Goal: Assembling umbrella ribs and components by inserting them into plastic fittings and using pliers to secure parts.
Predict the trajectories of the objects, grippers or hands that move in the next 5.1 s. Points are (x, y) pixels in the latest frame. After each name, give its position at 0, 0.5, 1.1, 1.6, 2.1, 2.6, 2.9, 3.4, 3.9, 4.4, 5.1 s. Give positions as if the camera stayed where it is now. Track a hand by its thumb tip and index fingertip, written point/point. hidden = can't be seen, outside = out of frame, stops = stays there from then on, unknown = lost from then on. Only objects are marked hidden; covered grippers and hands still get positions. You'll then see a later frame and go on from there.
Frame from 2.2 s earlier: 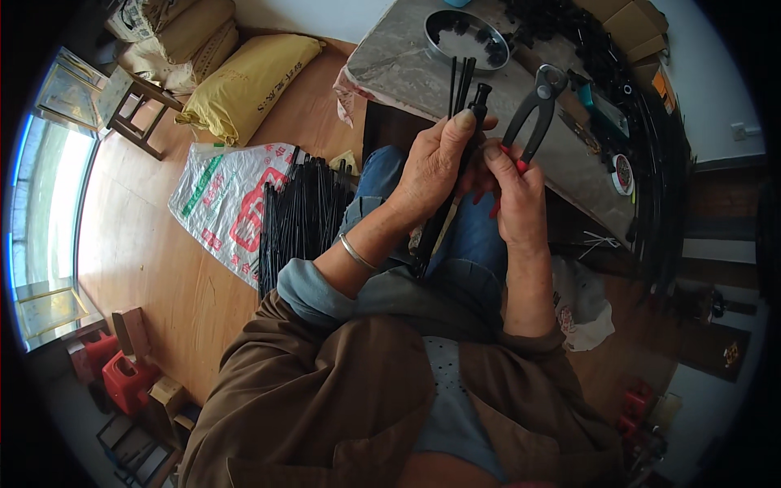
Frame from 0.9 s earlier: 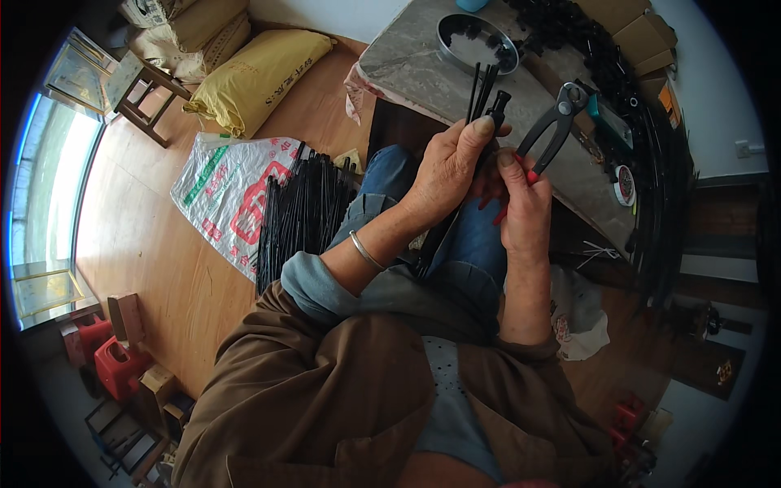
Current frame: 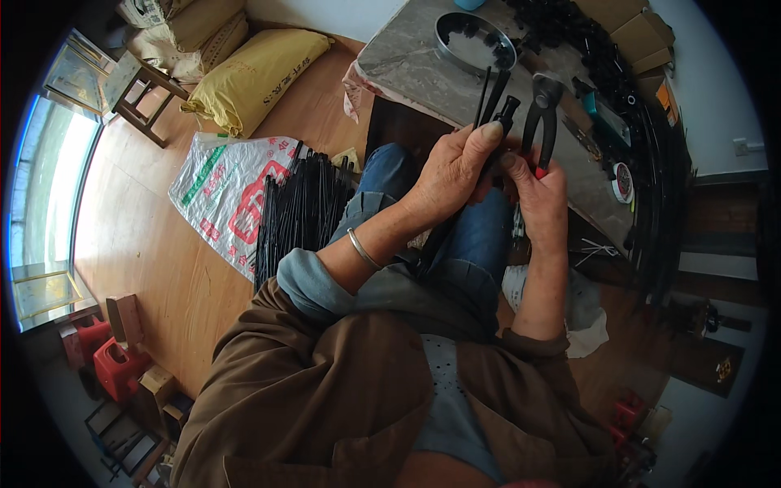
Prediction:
red-handled pincer pliers: (539, 137) (522, 232) (541, 238) (559, 246) (557, 163) (577, 162) stops
black umbrella rib bundle with runner: (464, 193) (459, 195) (470, 199) (478, 206) (461, 172) (411, 109) (505, 206) (483, 218) (485, 220) (520, 220) (485, 203)
left hand: (493, 121)/(510, 150) (489, 111)/(505, 164) (499, 120)/(508, 175) (515, 132)/(518, 184) (502, 115)/(486, 125) outside/(318, 20) (421, 146)/(445, 170) (539, 189)/(536, 180) (530, 163)/(512, 175) (557, 166)/(545, 188) (495, 60)/(503, 57)
right hand: (510, 148)/(501, 156) (514, 249)/(494, 235) (526, 252)/(527, 261) (548, 264)/(540, 267) (543, 177)/(562, 173) (485, 231)/(483, 206) (572, 227)/(557, 218) (464, 207)/(478, 199) (507, 192)/(502, 190) (514, 196)/(518, 175) (499, 184)/(498, 179)

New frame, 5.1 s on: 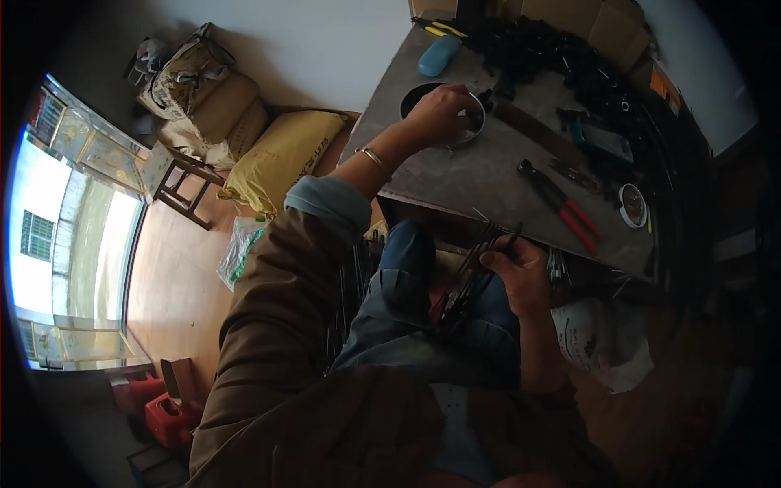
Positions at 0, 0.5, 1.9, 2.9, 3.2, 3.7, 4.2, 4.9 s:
black umbrella rib bundle with runner: (472, 274) (475, 271) (472, 277) (474, 278) (476, 276) (482, 280) (480, 291) (470, 282)
black notched plastic cap: hidden hidden (494, 209) (499, 211) (503, 206) (506, 220) (505, 240) (492, 212)
left hand: (469, 122)/(477, 116) (469, 118)/(468, 110) (489, 195)/(508, 205) (506, 199)/(506, 201) (503, 217)/(512, 198) (500, 228)/(511, 210) (489, 249)/(519, 240) (501, 225)/(493, 206)
right hand: (483, 254)/(483, 249) (487, 245)/(486, 241) (486, 243)/(476, 236) (489, 237)/(483, 234) (496, 233)/(488, 232) (496, 242)/(490, 246) (479, 262)/(479, 262) (475, 238)/(483, 251)

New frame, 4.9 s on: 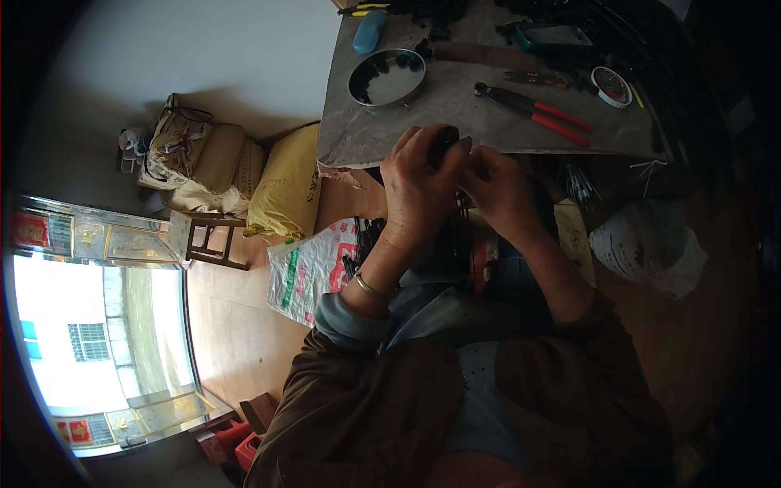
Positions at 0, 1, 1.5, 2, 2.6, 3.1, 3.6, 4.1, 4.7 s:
red-handled pincer pliers: (531, 111) (531, 111) (531, 111) (531, 111) (536, 76) (505, 154) (498, 221) (504, 215) (498, 177)
black umbrella rib bundle with runner: (459, 213) (460, 217) (431, 210) (441, 213) (425, 226) (424, 217) (431, 220) (431, 228) (421, 228)
black notched plastic cap: (447, 138) (436, 160) (421, 157) (430, 170) (416, 162) hidden hidden hidden hidden
left hand: (460, 146)/(446, 133) (461, 179)/(461, 168) (397, 140)/(440, 159) (401, 152)/(440, 171) (379, 140)/(437, 161) (384, 140)/(438, 155) (394, 139)/(443, 163) (391, 143)/(446, 172) (374, 150)/(436, 173)
right hand: (448, 170)/(466, 182) (454, 191)/(458, 204) (432, 180)/(447, 138) (456, 156)/(458, 171) (534, 104)/(546, 105) (523, 166)/(518, 145) (502, 249)/(497, 240) (514, 244)/(513, 236) (521, 205)/(498, 175)

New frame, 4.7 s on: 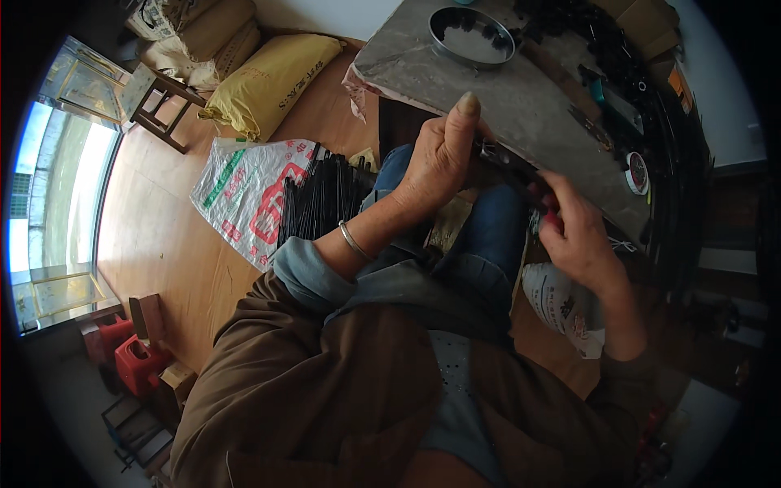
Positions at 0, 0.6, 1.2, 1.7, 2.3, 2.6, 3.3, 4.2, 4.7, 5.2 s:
red-handled pincer pliers: (532, 187) (523, 219) (517, 235) (643, 158) (643, 149) (647, 147) (556, 131) (474, 117) (478, 117) (484, 119)
black umbrella rib bundle with runner: (454, 195) (456, 195) (456, 194) (462, 198) (470, 194) (470, 203) (469, 196) (408, 189) stops
black notched plastic cap: hidden hidden hidden (465, 143) (474, 141) (475, 146) (492, 142) hidden hidden hidden
left hand: (462, 94)/(490, 151) (473, 97)/(497, 158) (467, 94)/(492, 155) (459, 98)/(486, 154) (469, 97)/(492, 155) (469, 101)/(493, 161) (475, 128)/(504, 126) (383, 117)/(422, 105) (389, 116)/(431, 110) (393, 120)/(434, 112)
right hand: (543, 223)/(537, 186) (519, 236)/(511, 253) (522, 245)/(521, 263) (642, 168)/(646, 170) (643, 159)/(644, 160) (645, 157)/(647, 160) (534, 124)/(521, 140) (433, 122)/(426, 142) (429, 124)/(422, 139) (435, 127)/(428, 138)

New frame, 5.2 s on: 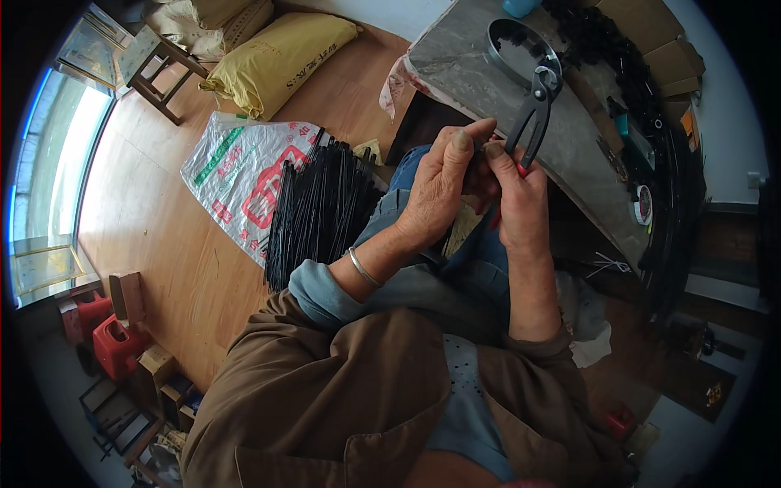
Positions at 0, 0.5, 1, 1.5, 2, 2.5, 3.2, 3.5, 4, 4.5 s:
red-handled pincer pliers: (526, 139) (527, 142) (495, 174) (513, 226) (526, 230) (556, 249) (588, 161) (599, 183) stops
black umbrella rib bundle with runner: (460, 201) (461, 204) (454, 206) (445, 203) (467, 215) (485, 219) (245, 151) (306, 196) (300, 233) (307, 206)
left hand: (459, 132)/(490, 127) (462, 136)/(490, 133) (457, 124)/(489, 140) (447, 100)/(482, 156) (487, 128)/(500, 182) (511, 132)/(516, 184) (233, 54)/(232, 50) (304, 143)/(296, 148) (307, 172)/(299, 178) (313, 162)/(309, 164)
right hand: (494, 145)/(483, 154) (496, 146)/(485, 155) (470, 168)/(473, 153) (508, 244)/(490, 216) (521, 248)/(522, 242) (543, 261)/(535, 255) (589, 170)/(607, 165) (666, 197)/(668, 199) (666, 215)/(673, 221) (673, 199)/(676, 205)

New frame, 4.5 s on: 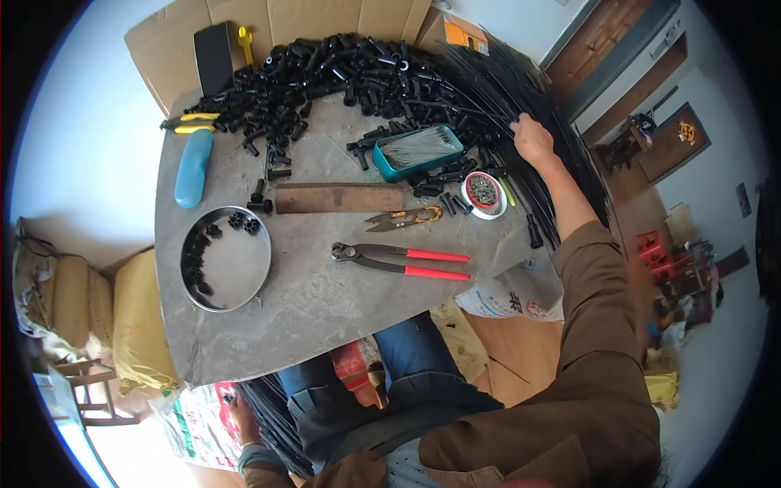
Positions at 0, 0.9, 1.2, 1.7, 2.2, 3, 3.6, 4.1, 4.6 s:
loose bundle of black umbrella ribs: (510, 116) outside (383, 62) (263, 40) (294, 141) (362, 147) (388, 146) (318, 186) (369, 382)
left hand: (235, 398)/(236, 398) (475, 376)/(479, 336) outside/(475, 41) unknown
right hand: (506, 123)/(514, 123) outside (476, 108)/(476, 83) (274, 221)/(280, 220) (364, 308)/(347, 313) (505, 136)/(505, 138) (439, 166)/(428, 165) (413, 261)/(414, 232) (333, 244)/(318, 229)

